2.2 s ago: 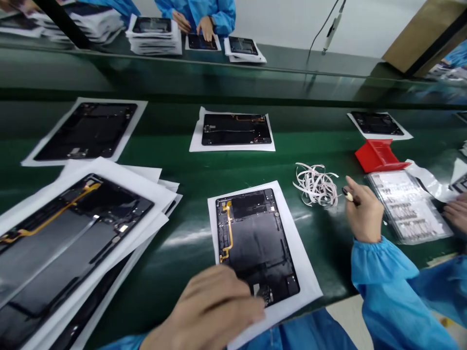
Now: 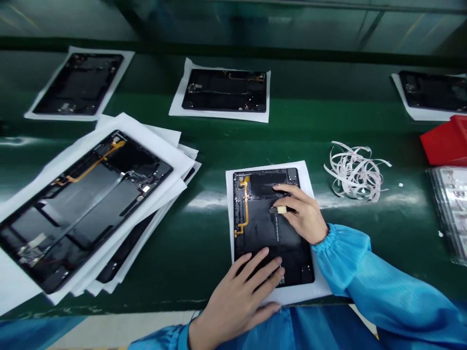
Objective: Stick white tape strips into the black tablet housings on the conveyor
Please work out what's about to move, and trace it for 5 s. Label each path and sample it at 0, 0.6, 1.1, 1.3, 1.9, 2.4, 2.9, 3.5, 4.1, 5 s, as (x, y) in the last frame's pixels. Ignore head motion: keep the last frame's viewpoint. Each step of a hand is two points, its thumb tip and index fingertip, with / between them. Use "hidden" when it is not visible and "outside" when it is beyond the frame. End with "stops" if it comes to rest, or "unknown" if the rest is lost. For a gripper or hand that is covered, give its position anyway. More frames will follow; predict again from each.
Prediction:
black tablet housing on white sheet: (272, 228) (272, 228) (272, 228) (272, 228) (272, 228) (272, 228) (272, 228) (272, 228) (271, 219) (194, 66)
black tablet housing on white sheet: (225, 90) (225, 90) (225, 90) (225, 90) (225, 90) (225, 90) (225, 90) (225, 90) (225, 90) (126, 69)
black tweezers with cream band: (281, 210) (279, 210) (281, 210) (281, 210) (280, 211) (280, 211) (290, 206) (312, 197) (311, 200) (306, 200)
left hand: (282, 303)/(285, 272) (284, 318)/(282, 263) (284, 299)/(283, 261) (284, 299)/(283, 261) (283, 296)/(283, 260) (283, 302)/(283, 259) (278, 243)/(277, 209) (234, 223)/(234, 200) (232, 192)/(227, 196) (201, 90)/(193, 82)
right hand: (283, 206)/(271, 208) (284, 207)/(271, 209) (285, 206)/(273, 208) (285, 207)/(272, 208) (286, 207)/(272, 208) (284, 207)/(271, 206) (285, 198)/(281, 189) (304, 195)/(302, 192) (305, 196)/(303, 192) unknown

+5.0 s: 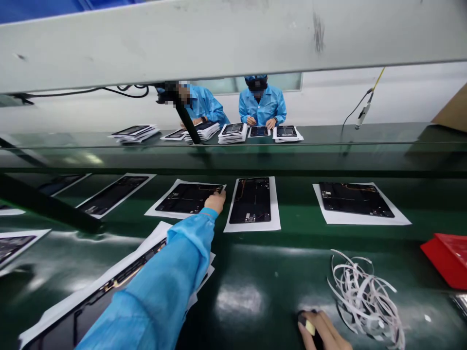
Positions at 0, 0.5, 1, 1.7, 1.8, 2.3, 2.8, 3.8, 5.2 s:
black tablet housing on white sheet: (190, 198) (191, 187) outside outside outside stops
black tweezers with cream band: (313, 332) (309, 332) (324, 332) (350, 332) (356, 336) (336, 336) (335, 336) (337, 335) outside
left hand: (229, 199)/(225, 194) (207, 174)/(204, 171) (198, 277)/(216, 262) (278, 312)/(284, 295) (293, 319)/(298, 300) (287, 320)/(290, 327) (286, 321)/(289, 326) (286, 321)/(292, 313) outside

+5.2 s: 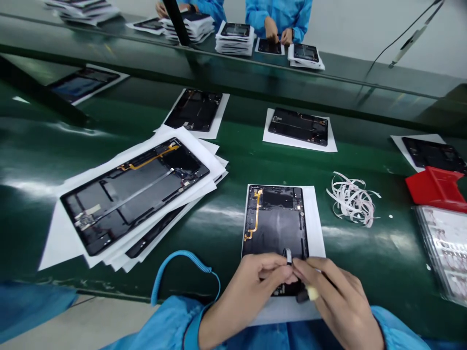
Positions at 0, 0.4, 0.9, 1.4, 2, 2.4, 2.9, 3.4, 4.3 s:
black tweezers with cream band: (309, 294) (309, 286) (300, 238) (382, 213) (310, 213) (290, 222) (298, 223) (286, 224) (284, 225)
white tape backing strip: (289, 257) (292, 253) (288, 251) (367, 193) hidden hidden hidden hidden hidden
left hand: (294, 266)/(296, 283) (287, 274)/(300, 276) unknown
right hand: (317, 282)/(293, 266) (323, 282)/(300, 258) (313, 237)/(296, 228) (387, 212)/(377, 198) (285, 217)/(287, 213) (275, 231)/(274, 213) (282, 226)/(283, 228) (286, 221)/(280, 224) (286, 221)/(281, 224)

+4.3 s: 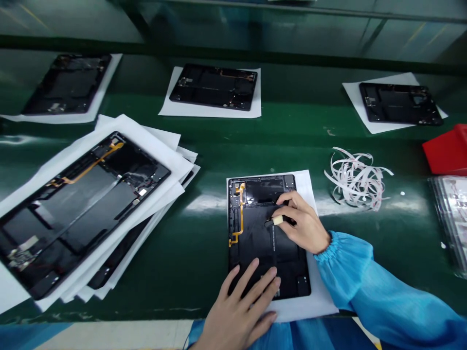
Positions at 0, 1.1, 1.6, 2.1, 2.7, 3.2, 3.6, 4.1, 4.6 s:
black tweezers with cream band: (277, 221) (275, 222) (298, 208) (289, 200) (289, 200) (272, 203) (269, 203) (270, 200) (267, 199)
left hand: (278, 312)/(279, 283) (277, 318)/(277, 280) (277, 299)/(278, 251) (269, 235)/(274, 208) (272, 283)/(274, 253) (261, 227)/(260, 213) (260, 215)/(257, 206) (262, 205)/(256, 204) (270, 216)/(259, 191)
right hand: (279, 216)/(273, 221) (277, 217)/(270, 219) (287, 202)/(289, 198) (290, 202)/(285, 199) (289, 203)/(281, 197) (276, 200)/(269, 202) stops

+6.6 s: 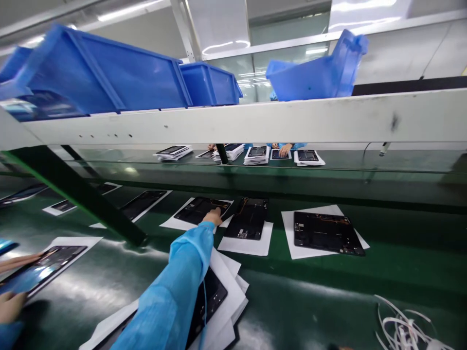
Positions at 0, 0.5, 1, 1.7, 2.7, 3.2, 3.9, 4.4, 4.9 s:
black tablet housing on white sheet: (203, 210) (222, 193) (302, 217) (297, 226) outside stops
black tablet housing on white sheet: (327, 233) (327, 233) (327, 233) (309, 209) hidden hidden hidden hidden hidden
black tweezers with cream band: hidden (332, 341) hidden hidden (333, 335) outside outside outside outside
left hand: (227, 216)/(225, 212) (226, 191)/(221, 189) (332, 207)/(323, 199) (277, 218)/(274, 219) unknown

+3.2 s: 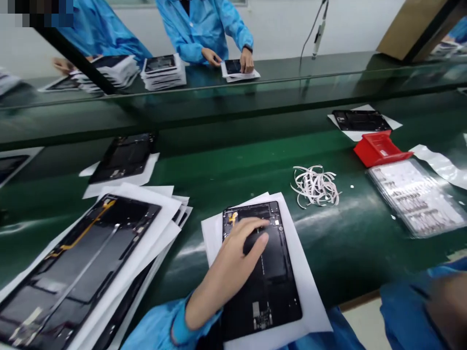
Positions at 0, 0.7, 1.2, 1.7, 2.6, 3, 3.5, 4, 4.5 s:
black tweezers with cream band: (276, 205) (312, 230) (308, 227) (308, 228) (302, 226) (307, 224) (311, 215) (259, 231) (290, 349)
left hand: (263, 235)/(270, 225) (269, 225)/(271, 228) (268, 225)/(271, 230) (267, 226)/(270, 229) (268, 227)/(270, 230) (268, 226)/(271, 229) (268, 227)/(270, 221) (243, 280)/(249, 281) (266, 300)/(277, 298)

